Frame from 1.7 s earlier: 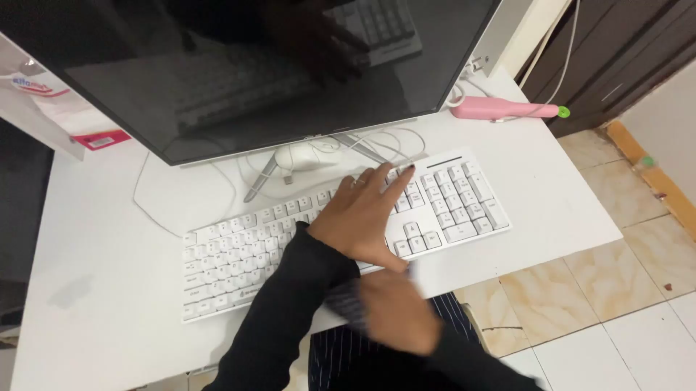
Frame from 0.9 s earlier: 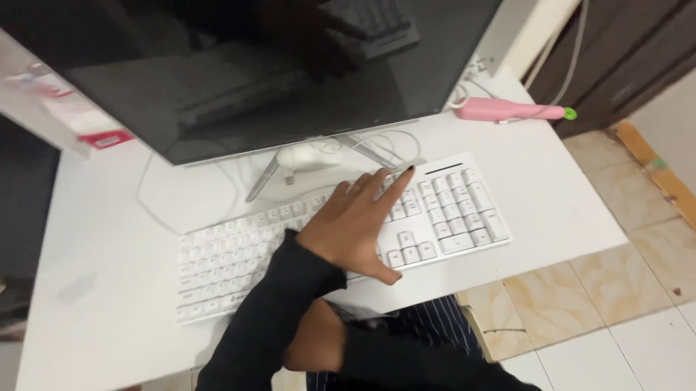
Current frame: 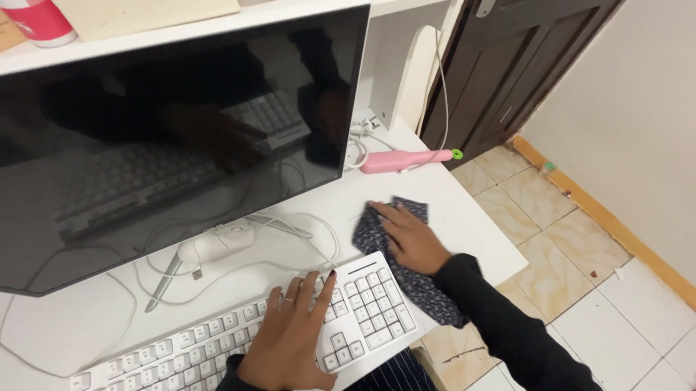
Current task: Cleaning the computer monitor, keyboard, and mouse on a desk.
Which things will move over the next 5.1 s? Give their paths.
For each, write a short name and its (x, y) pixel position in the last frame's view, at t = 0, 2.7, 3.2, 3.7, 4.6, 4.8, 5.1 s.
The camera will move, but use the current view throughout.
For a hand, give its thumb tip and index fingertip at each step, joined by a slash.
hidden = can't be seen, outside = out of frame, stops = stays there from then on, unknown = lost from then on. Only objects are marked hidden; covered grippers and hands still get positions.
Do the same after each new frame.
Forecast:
dark floral cloth: (405, 258) (362, 232) (362, 232) (362, 232) (360, 237) (329, 232) (317, 233)
pink wand with green tip: (408, 161) outside outside outside stops
right hand: (399, 237)/(382, 209) outside outside outside (315, 204)/(318, 206) (303, 213)/(305, 206) (307, 211)/(298, 206)

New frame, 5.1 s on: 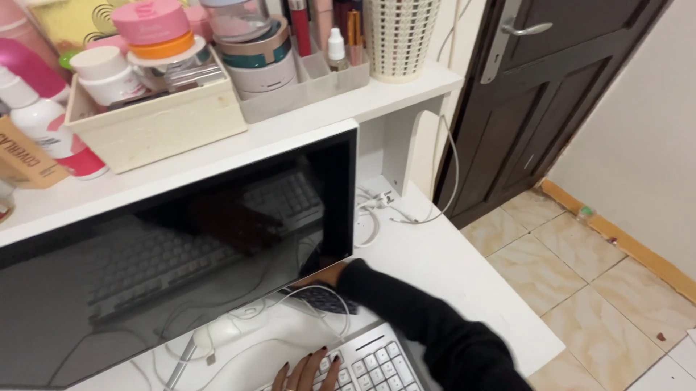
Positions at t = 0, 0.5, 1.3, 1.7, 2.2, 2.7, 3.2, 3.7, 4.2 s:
dark floral cloth: (324, 299) (319, 295) (403, 293) (360, 306) (354, 316) (407, 314) stops
white wired mouse: (228, 327) (228, 327) (228, 327) (228, 327) (228, 327) (228, 327) (228, 327) (234, 352) outside
left hand: (337, 383)/(337, 363) (346, 380)/(344, 362) (332, 383)/(339, 362) outside/(336, 351) outside/(328, 363) outside/(281, 339) (259, 361)/(233, 303) (234, 383)/(231, 328) outside/(181, 354)
right hand: (312, 279)/(304, 272) (289, 291)/(278, 285) (365, 282)/(354, 273) (323, 292)/(317, 274) (321, 297)/(310, 285) (371, 287)/(368, 277) (367, 281)/(368, 276) (362, 299)/(361, 280) (364, 287)/(363, 273)

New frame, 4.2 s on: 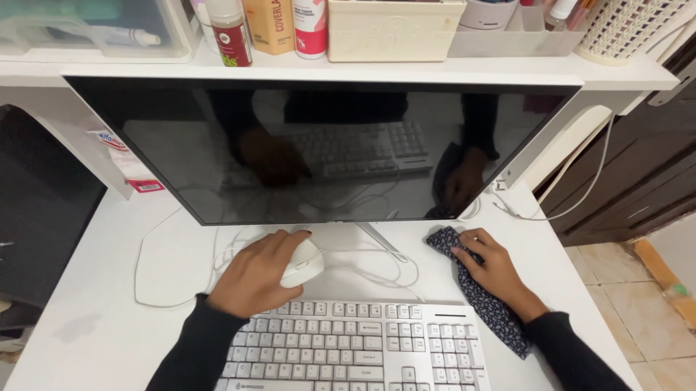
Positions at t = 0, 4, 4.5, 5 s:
dark floral cloth: (484, 293) (501, 249) (448, 261) (373, 247)
white wired mouse: (297, 264) hidden (36, 334) (78, 294)
right hand: (454, 252)/(456, 240) (478, 245)/(478, 233) (429, 265)/(424, 257) (356, 250)/(344, 236)

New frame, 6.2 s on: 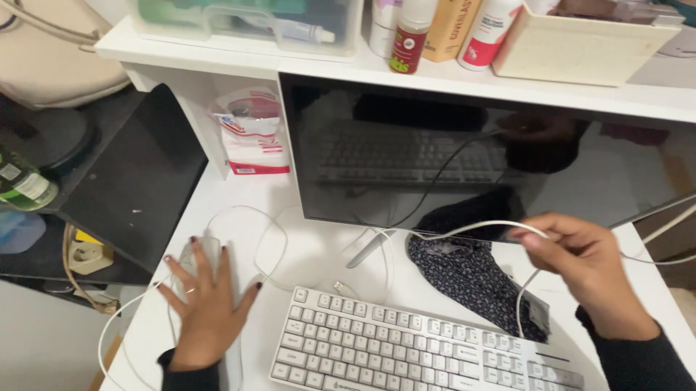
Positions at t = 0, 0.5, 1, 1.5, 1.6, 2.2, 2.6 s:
left hand: (255, 286)/(223, 246) (251, 258)/(224, 225) (461, 363)/(456, 290) (536, 316)/(530, 292) (551, 339)/(543, 302) unknown
right hand: (527, 239)/(513, 238) (660, 310)/(627, 307) (600, 317)/(585, 323) (581, 371)/(610, 335) outside/(539, 341) outside/(482, 339) (388, 382)/(377, 359)

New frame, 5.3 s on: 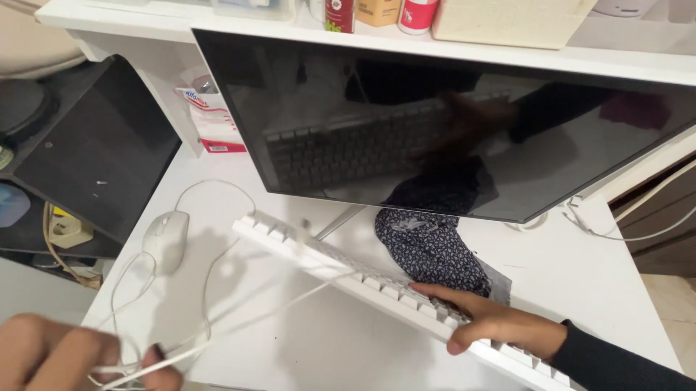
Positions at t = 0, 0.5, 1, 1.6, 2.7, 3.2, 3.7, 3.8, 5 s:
white keyboard with cable: (402, 303) (417, 293) (409, 250) (386, 360) (406, 344) (386, 341) (384, 305) (383, 301) (382, 298)
right hand: (456, 349)/(413, 285) (498, 360)/(445, 291) (553, 380)/(486, 294) outside/(465, 326) outside/(445, 310) outside/(414, 307) (447, 369)/(416, 280) (445, 366)/(416, 275) (442, 371)/(423, 269)

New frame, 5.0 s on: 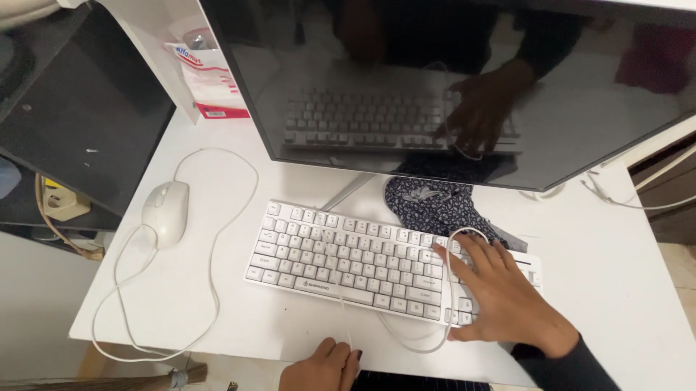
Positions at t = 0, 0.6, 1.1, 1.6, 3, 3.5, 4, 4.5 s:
white keyboard with cable: (391, 269) (385, 274) (374, 277) (393, 285) (392, 289) (402, 268) (398, 262) (398, 262)
left hand: (354, 355)/(344, 360) (356, 370)/(351, 385) (356, 369)/(344, 385) (295, 231)/(279, 229) (352, 384)/(325, 379) unknown
right hand: (452, 341)/(435, 240) (459, 339)/(428, 241) (510, 365)/(441, 260) outside/(518, 262) (462, 363)/(435, 269) (466, 334)/(439, 250) (469, 299)/(452, 264) (476, 274)/(488, 275)

